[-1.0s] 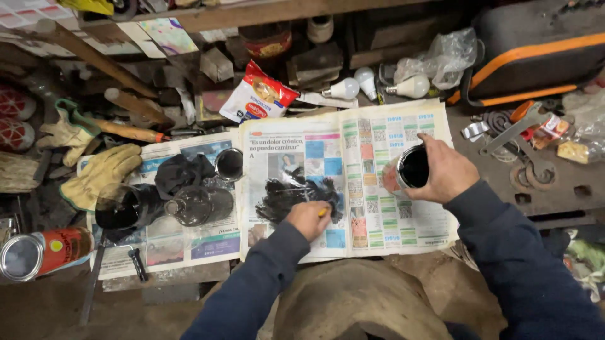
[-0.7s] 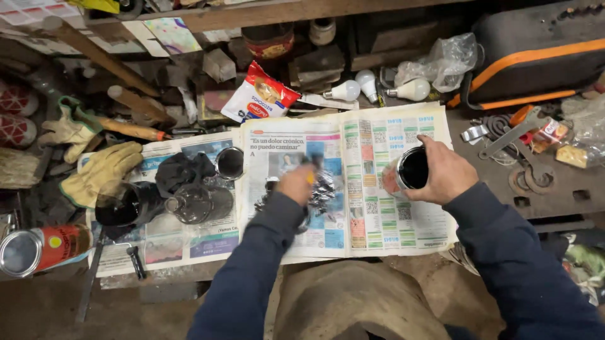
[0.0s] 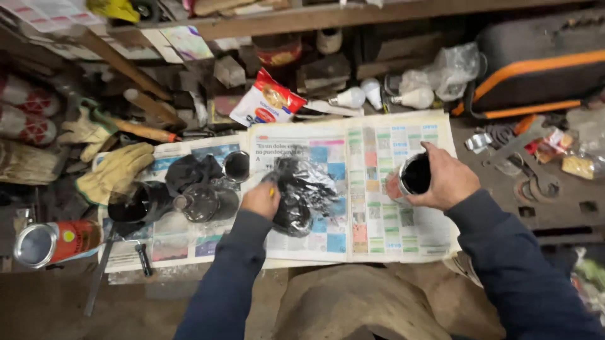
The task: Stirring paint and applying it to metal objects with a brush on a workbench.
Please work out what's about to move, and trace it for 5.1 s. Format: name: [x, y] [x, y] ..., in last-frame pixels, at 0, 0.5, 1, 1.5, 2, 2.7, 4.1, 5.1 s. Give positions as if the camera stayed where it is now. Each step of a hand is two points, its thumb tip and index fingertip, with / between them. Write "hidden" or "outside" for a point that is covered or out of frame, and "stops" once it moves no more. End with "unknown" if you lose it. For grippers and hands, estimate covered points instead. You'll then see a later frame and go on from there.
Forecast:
yellow-handled paintbrush: [274, 185] [269, 230] [278, 233] [250, 248] [265, 233] [292, 211] [304, 239] [296, 252]
paint-stained newspaper sheet: [301, 194] [301, 194] [301, 194] [306, 195] [304, 222] [309, 222] [303, 220] [303, 220]
left hand: [275, 189]/[272, 188] [277, 232]/[275, 223] [284, 231]/[289, 221] [240, 255]/[248, 242] [263, 237]/[263, 225] [299, 221]/[296, 216] [286, 261]/[289, 265] [289, 273]/[285, 267]
right hand: [409, 194]/[424, 140] [410, 199]/[427, 142] [344, 195]/[361, 170] [361, 187]/[365, 183] [352, 228]/[341, 217] [352, 229]/[342, 218] [350, 243]/[345, 217] [349, 244]/[345, 219]

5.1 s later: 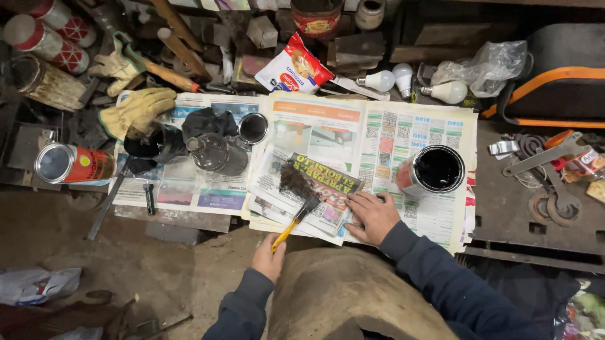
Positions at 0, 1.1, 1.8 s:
yellow-handled paintbrush: [294, 224] [315, 198] [277, 199]
left hand: [283, 242]/[280, 236] [309, 208]/[305, 213] [269, 210]/[267, 208]

